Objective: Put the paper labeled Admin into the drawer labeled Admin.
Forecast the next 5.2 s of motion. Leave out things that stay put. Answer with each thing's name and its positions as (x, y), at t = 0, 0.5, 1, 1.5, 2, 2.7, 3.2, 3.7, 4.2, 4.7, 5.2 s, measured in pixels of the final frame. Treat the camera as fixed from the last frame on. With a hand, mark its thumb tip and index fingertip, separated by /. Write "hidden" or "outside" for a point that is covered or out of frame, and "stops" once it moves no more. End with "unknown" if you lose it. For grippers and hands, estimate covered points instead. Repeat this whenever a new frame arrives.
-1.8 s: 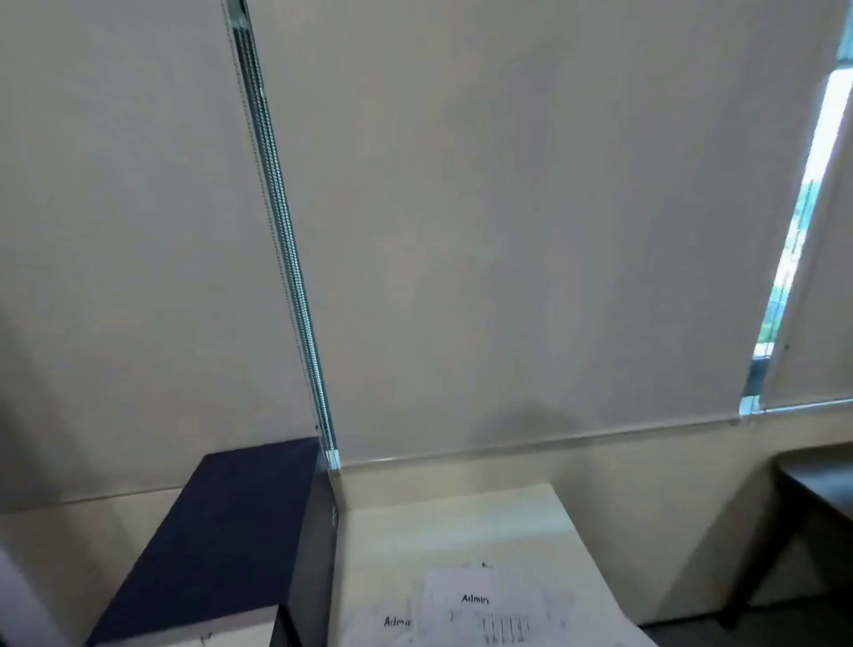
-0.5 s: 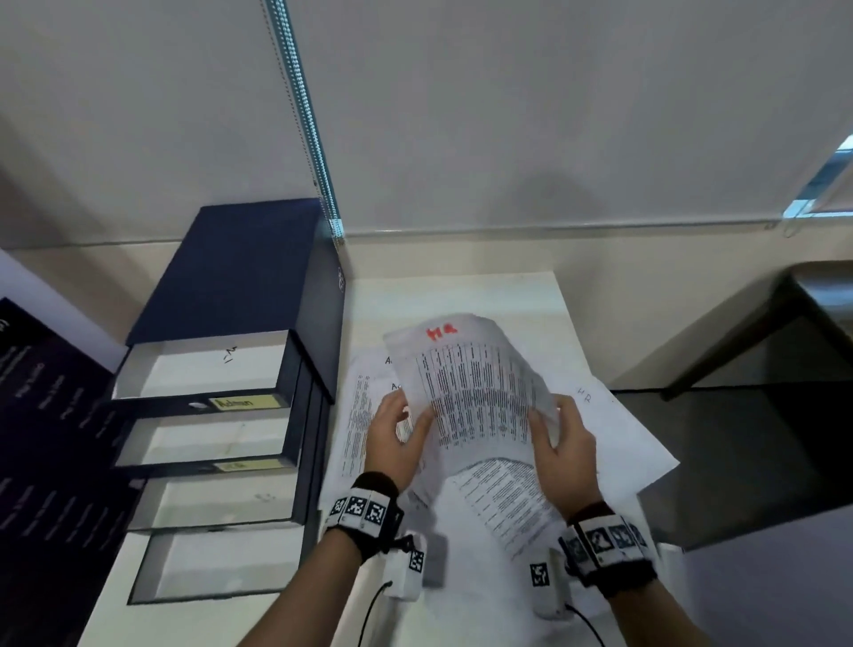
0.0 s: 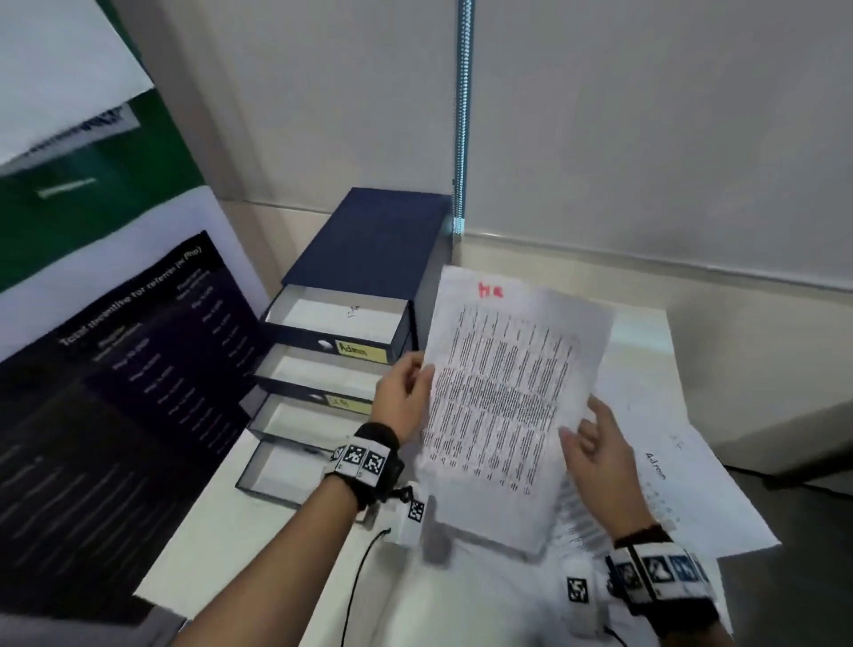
printed sheet with red HR label: (504, 400) (274, 453) (268, 388) (305, 369) (342, 377) (333, 372) stops
bunch of printed sheets labeled Admin: (646, 500) (646, 500) (646, 500) (646, 500) (646, 500) (576, 501) (615, 501) (628, 499) (605, 494) (608, 401) (539, 403)
left hand: (430, 366)/(436, 363) (237, 410)/(254, 402) (233, 381)/(243, 371) (298, 373)/(303, 381) (335, 377)/(337, 380) (516, 486)/(500, 464) (526, 462)/(515, 455) (510, 458)/(492, 476) (541, 488)/(504, 453) (523, 424)/(507, 412) (493, 414)/(473, 426)
right hand: (562, 432)/(568, 401) (356, 428)/(354, 422) (327, 407)/(339, 393) (341, 390)/(350, 389) (481, 443)/(486, 435) (588, 543)/(646, 535) (630, 529)/(643, 561) (620, 533)/(631, 540) (618, 525)/(620, 542) (621, 442)/(637, 427) (562, 444)/(584, 429)

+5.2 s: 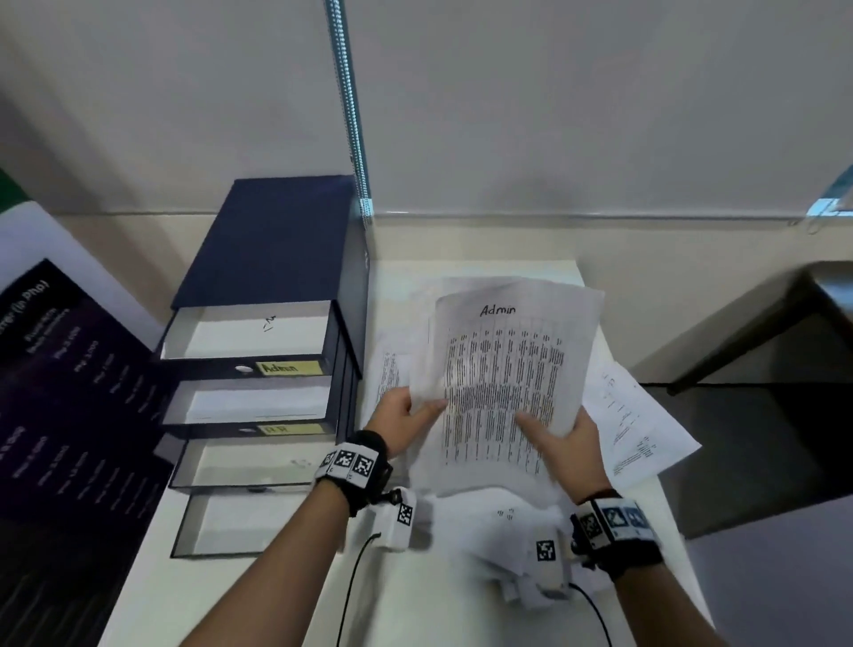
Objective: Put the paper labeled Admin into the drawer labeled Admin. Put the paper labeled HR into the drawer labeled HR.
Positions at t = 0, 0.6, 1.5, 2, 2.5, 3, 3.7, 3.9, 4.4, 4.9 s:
bunch of printed sheets labeled Admin: (500, 390) (231, 397) (195, 334) (240, 325) (266, 329) (266, 329) (266, 329) (266, 329) hidden hidden
single printed sheet labeled Admin: hidden hidden hidden (453, 417) (491, 407) (534, 433) (287, 371) (205, 386) (222, 351) (248, 328)
left hand: (447, 401)/(429, 418) (160, 362)/(167, 336) (229, 354)/(250, 343) (278, 336)/(267, 349) (414, 421)/(419, 406) (442, 440)/(412, 418) (208, 373)/(172, 320) (89, 383)/(78, 355) (131, 377)/(135, 365) (244, 345)/(252, 368)
right hand: (519, 415)/(536, 394) (318, 385)/(313, 366) (274, 330)/(280, 335) (461, 456)/(512, 432) (518, 440)/(544, 443) (559, 478)/(565, 484) (340, 397)/(337, 358) (293, 406)/(279, 386) (277, 382)/(274, 367) (292, 330)/(298, 332)

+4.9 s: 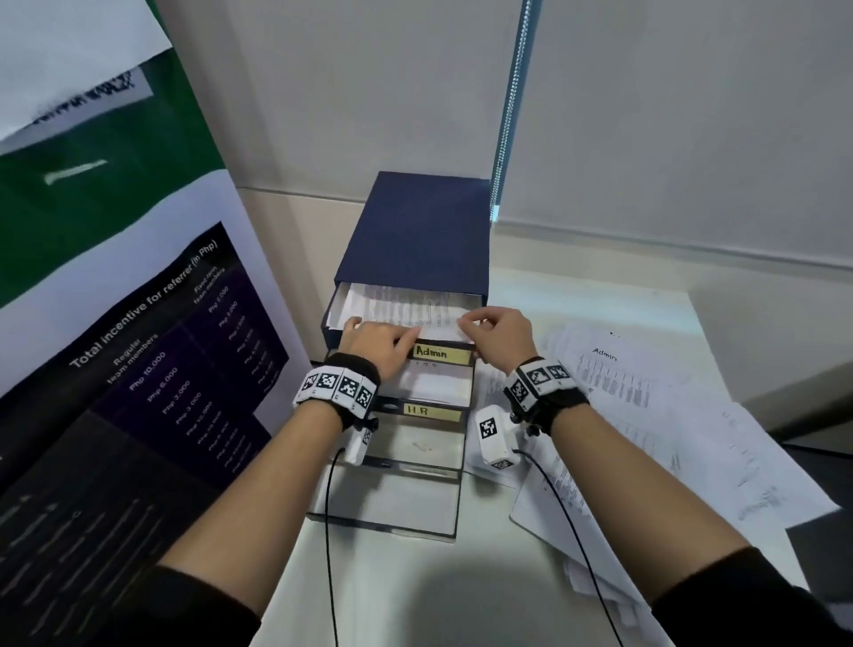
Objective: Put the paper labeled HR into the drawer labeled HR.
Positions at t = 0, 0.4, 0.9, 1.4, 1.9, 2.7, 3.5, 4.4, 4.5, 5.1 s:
bunch of printed sheets with black HR label: hidden (598, 464) (593, 467) (606, 460) (613, 488) (620, 473) (594, 437) (397, 454) (387, 468) (376, 409)
left hand: (417, 325)/(409, 348) (435, 319)/(413, 333) (553, 429)/(550, 410) (558, 478)/(545, 456) (555, 491)/(548, 481) (574, 465)/(575, 451) (563, 439)/(537, 416) (331, 493)/(319, 430) (305, 483)/(306, 418) (307, 418)/(320, 406)
right hand: (462, 318)/(464, 321) (590, 488)/(649, 491) (611, 508)/(657, 498) (632, 502)/(659, 490) (659, 536)/(685, 537) (657, 498)/(678, 472) (632, 462)/(643, 443) (465, 444)/(450, 433) (453, 451)/(436, 443) (439, 459)/(433, 424)

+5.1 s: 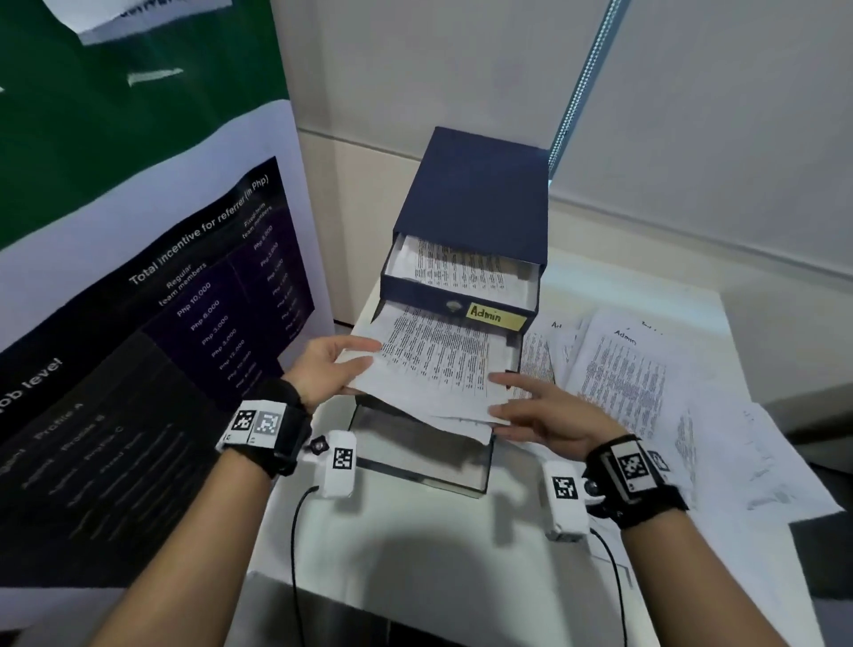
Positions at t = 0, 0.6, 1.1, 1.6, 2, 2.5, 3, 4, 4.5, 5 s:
bunch of printed sheets with black HR label: (433, 360) (445, 341) (468, 346) (478, 340) stops
bunch of printed sheets labeled Admin: (622, 380) (622, 380) (615, 390) (594, 418) (598, 431) (605, 436) (665, 375) (475, 324) (459, 288) (462, 267)
left hand: (367, 361)/(380, 350) (393, 329)/(400, 316) (435, 323)/(413, 326) (570, 418)/(551, 413) (583, 421)/(571, 420) (589, 426)/(568, 405) (645, 365)/(624, 371) (429, 271)/(403, 257) (405, 272)/(406, 260) (488, 285)/(471, 305)
right hand: (496, 414)/(489, 381) (495, 351)/(494, 358) (579, 446)/(596, 433) (630, 454)/(664, 447) (641, 473)/(657, 481) (659, 471)/(687, 480) (704, 425)/(705, 420) (552, 330)/(534, 319) (517, 326)/(510, 313) (510, 271)/(515, 282)

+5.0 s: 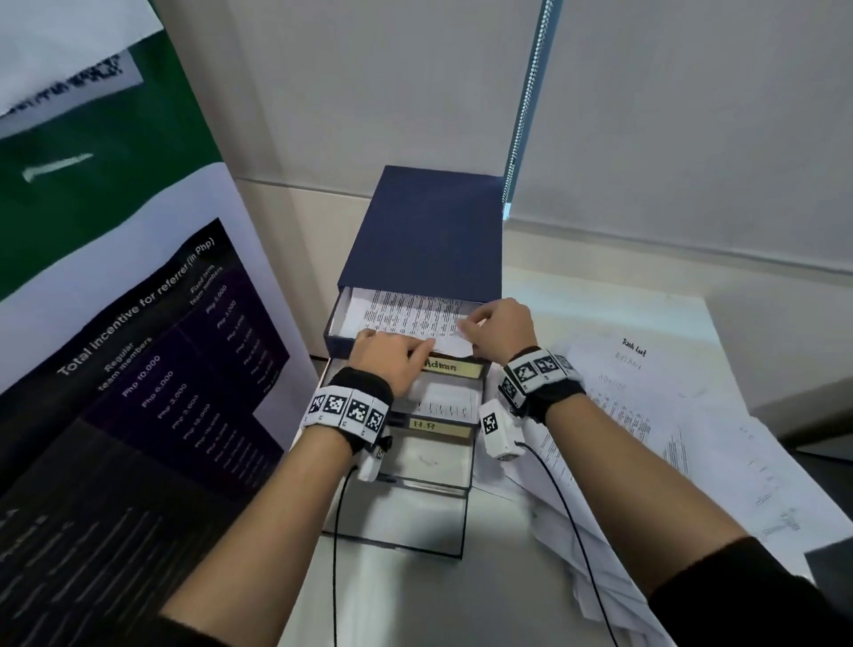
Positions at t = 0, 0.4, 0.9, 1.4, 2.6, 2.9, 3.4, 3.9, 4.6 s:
bunch of printed sheets with faint ADMIN label: (616, 407) (579, 431) (584, 487) (600, 490) (671, 432) (648, 392) (456, 410) (406, 351) (402, 320)
left hand: (434, 338)/(422, 358) (456, 331)/(422, 354) (563, 443)/(554, 429) (562, 447)/(554, 441) (642, 429)/(630, 420) (614, 385)/(610, 402) (418, 374)/(362, 347) (360, 341)/(348, 326) (417, 338)/(404, 361)
right hand: (460, 318)/(467, 329) (575, 406)/(581, 407) (620, 502)/(645, 492) (644, 496)/(669, 519) (699, 465)/(714, 451) (724, 426)/(732, 407) (515, 394)/(505, 372) (458, 392)/(445, 374) (450, 327)/(452, 320)

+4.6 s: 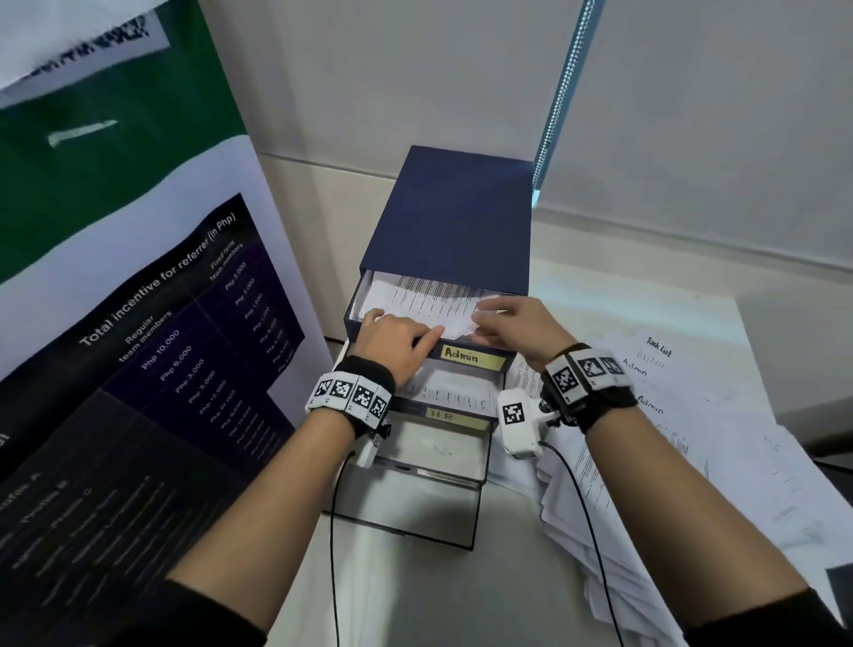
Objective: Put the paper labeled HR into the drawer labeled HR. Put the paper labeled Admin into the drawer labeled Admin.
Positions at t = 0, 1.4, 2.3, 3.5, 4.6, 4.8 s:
bunch of printed sheets with faint ADMIN label: (424, 307) (455, 310) (455, 310) hidden hidden hidden
bunch of printed sheets labeled Admin: (662, 427) (642, 504) (690, 447) (431, 338) (412, 308) (412, 308)
single printed sheet labeled Admin: hidden (655, 386) hidden hidden (615, 413) (600, 485)
left hand: (440, 326)/(424, 349) (598, 484)/(581, 462) (673, 443)/(663, 431) (369, 345)/(371, 318) (552, 329)/(558, 325) (610, 428)/(614, 417)
right hand: (474, 317)/(477, 309) (697, 528)/(697, 517) (733, 463)/(762, 454) (490, 378)/(477, 358) (588, 468)/(600, 440) (603, 490)/(612, 511)

